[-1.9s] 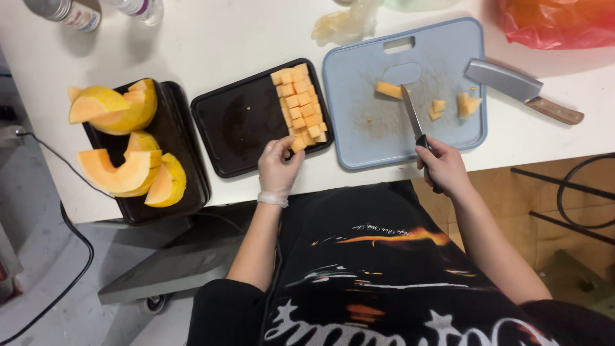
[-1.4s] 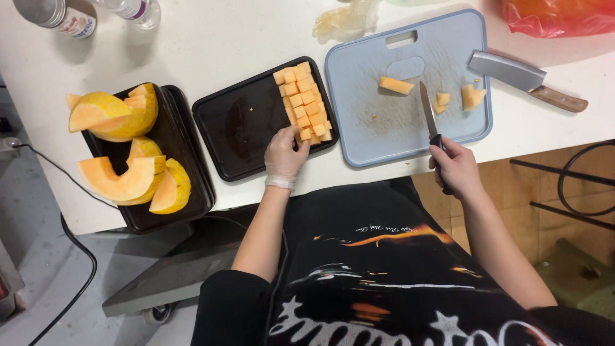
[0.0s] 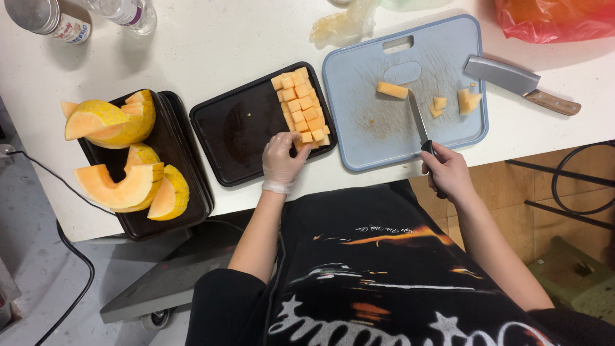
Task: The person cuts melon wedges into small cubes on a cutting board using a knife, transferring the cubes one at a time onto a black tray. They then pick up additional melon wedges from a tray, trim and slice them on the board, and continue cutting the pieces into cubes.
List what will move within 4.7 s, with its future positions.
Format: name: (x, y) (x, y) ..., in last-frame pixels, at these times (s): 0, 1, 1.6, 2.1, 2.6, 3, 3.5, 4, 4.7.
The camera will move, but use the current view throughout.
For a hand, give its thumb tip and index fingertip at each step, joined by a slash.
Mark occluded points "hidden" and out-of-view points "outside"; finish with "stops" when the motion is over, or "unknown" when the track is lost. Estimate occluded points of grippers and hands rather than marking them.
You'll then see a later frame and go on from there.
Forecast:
black-handled knife: (426, 141) (424, 141) (404, 133) (409, 131) (409, 132) (410, 133) (410, 137) stops
left hand: (308, 145)/(298, 138) (300, 142)/(297, 132) (300, 115)/(280, 81) (289, 102)/(279, 72) (286, 100)/(280, 95) (286, 95)/(278, 73) (301, 129)/(292, 131) (312, 143)/(305, 139) (306, 143)/(303, 138)
right hand: (424, 154)/(420, 146) (422, 153)/(419, 145) (403, 148)/(401, 138) (407, 146)/(405, 138) (407, 147)/(406, 137) (407, 148)/(406, 137) (408, 152)/(406, 141) stops

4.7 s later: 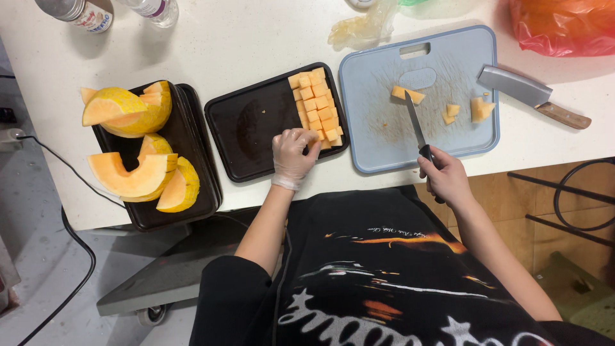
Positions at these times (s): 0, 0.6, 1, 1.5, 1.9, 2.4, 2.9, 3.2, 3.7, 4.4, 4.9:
black-handled knife: (423, 146) (422, 146) (421, 147) (421, 147) (420, 146) (420, 146) (421, 146) (420, 146) (419, 148) (380, 137) (354, 124)
left hand: (318, 143)/(316, 138) (313, 135)/(306, 127) (315, 140)/(312, 133) (316, 130)/(309, 126) (316, 130)/(308, 132) (313, 128)/(310, 135) (306, 125)/(307, 120) (309, 129)/(307, 124) (323, 149)/(318, 137) (310, 141)/(307, 131) (300, 150)/(296, 140)
right hand: (420, 159)/(419, 150) (419, 160)/(417, 150) (418, 161)/(416, 154) (418, 160)/(416, 151) (417, 159)/(416, 149) (417, 160)/(416, 149) (418, 159)/(418, 149) (418, 159)/(417, 149) (417, 160)/(416, 150) (382, 150)/(375, 145) (355, 133)/(349, 130)

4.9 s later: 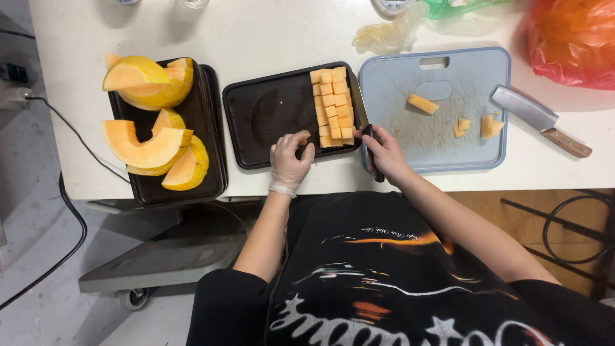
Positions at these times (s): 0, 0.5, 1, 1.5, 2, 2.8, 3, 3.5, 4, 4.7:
black-handled knife: (366, 127) (376, 125) (424, 140) (424, 146) (432, 155) (451, 149) (461, 137) (496, 157) (477, 122) (420, 123)
left hand: (311, 146)/(308, 135) (322, 146)/(319, 138) (330, 141)/(327, 136) (328, 140)/(325, 136) (337, 145)/(336, 134) (362, 149)/(360, 134) (377, 151)/(377, 137) (411, 156)/(411, 133) (390, 150)/(388, 137) (300, 156)/(299, 144)
right hand: (367, 136)/(361, 133) (375, 135)/(370, 131) (422, 149)/(416, 144) (421, 154)/(416, 148) (429, 162)/(423, 157) (449, 163)/(450, 159) (458, 149)/(455, 152) (491, 167)/(495, 156) (472, 136)/(471, 145) (418, 136)/(419, 142)

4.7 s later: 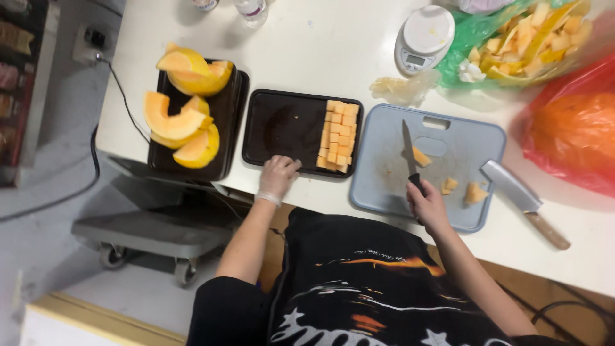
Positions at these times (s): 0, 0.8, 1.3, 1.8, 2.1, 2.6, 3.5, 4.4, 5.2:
black-handled knife: (414, 174) (390, 188) (391, 183) (385, 176) (393, 201) (384, 175) (486, 210) (501, 228) (490, 216)
black tray of melon cubes: (303, 134) (336, 41) (338, 1) stops
long melon strip: (419, 156) (419, 156) (419, 156) (419, 156) (419, 156) (419, 156) (419, 156) hidden (433, 143)
angular melon chunk: (475, 194) (475, 194) (475, 194) (475, 194) (475, 194) (475, 194) (475, 194) (475, 194) (435, 142)
small melon scraps: (449, 185) (449, 185) (449, 185) (449, 185) (449, 185) (449, 185) (449, 185) (467, 185) (440, 185)
left hand: (299, 171)/(301, 161) (325, 81)/(330, 73) (332, 39)/(335, 32) (322, 22)/(320, 17) outside outside (486, 66)/(505, 43) (450, 198)/(469, 172) (439, 137)/(436, 139)
right hand: (410, 185)/(410, 190) (381, 195)/(378, 203) (382, 190)/(379, 200) (376, 184)/(375, 195) (383, 206)/(378, 214) (373, 184)/(371, 190) (474, 219)/(470, 228) (487, 235)/(482, 241) (479, 223)/(473, 231)

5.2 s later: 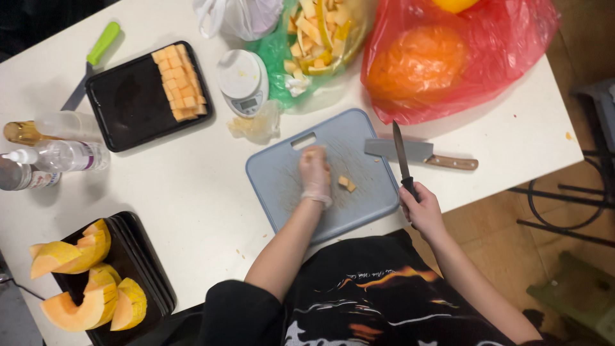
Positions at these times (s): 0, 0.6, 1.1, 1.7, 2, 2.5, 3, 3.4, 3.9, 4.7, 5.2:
black-handled knife: (406, 176) (412, 172) (406, 178) (396, 179) (394, 176) (399, 174) (410, 167) (336, 169) (254, 217) (293, 217) (359, 172)
C-shaped melon wedge: (78, 316) (78, 316) (78, 316) (78, 316) (78, 316) (78, 316) (78, 316) (78, 316) (91, 303) (211, 259) (325, 231)
small melon scraps: (347, 183) (347, 183) (344, 180) (331, 167) (324, 160) (312, 147) hidden hidden hidden hidden hidden
left hand: (318, 143)/(319, 145) (315, 89)/(311, 82) (349, 195)/(352, 186) (349, 191)/(348, 183) (349, 188)/(351, 183) (315, 140)/(314, 137) (294, 66)/(290, 57) (200, 224)/(189, 216) (135, 293)/(84, 288) (211, 231)/(238, 223) (325, 201)/(342, 200)
right hand: (402, 189)/(402, 197) (406, 186)/(408, 193) (402, 192)/(403, 198) (392, 194)/(395, 201) (391, 191)/(392, 196) (396, 190)/(397, 195) (405, 180)/(405, 188) (338, 183)/(341, 186) (260, 231)/(266, 234) (292, 235)/(290, 237) (344, 209)/(350, 194)

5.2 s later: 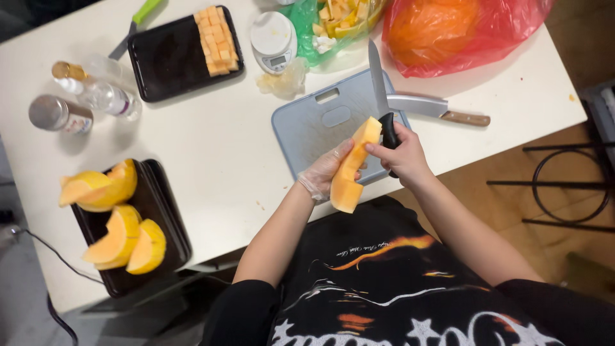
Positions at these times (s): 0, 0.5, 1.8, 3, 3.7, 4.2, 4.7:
black-handled knife: (384, 111) (388, 119) (390, 128) (391, 127) (391, 106) (379, 103) (376, 130)
C-shaped melon wedge: (352, 165) (350, 155) (346, 150) (347, 145) (371, 125) (358, 110) (363, 117)
left hand: (351, 140)/(365, 145) (366, 155)/(356, 130) (365, 153)/(358, 124) (367, 149)/(368, 122) (369, 144)/(381, 104) (332, 101)/(349, 90) (348, 103)/(367, 103)
right hand: (369, 147)/(374, 136) (404, 129)/(395, 130) (404, 137)/(392, 118) (403, 135)/(387, 118) (412, 122)/(393, 95) (402, 126)/(391, 96) (398, 146)/(385, 120)

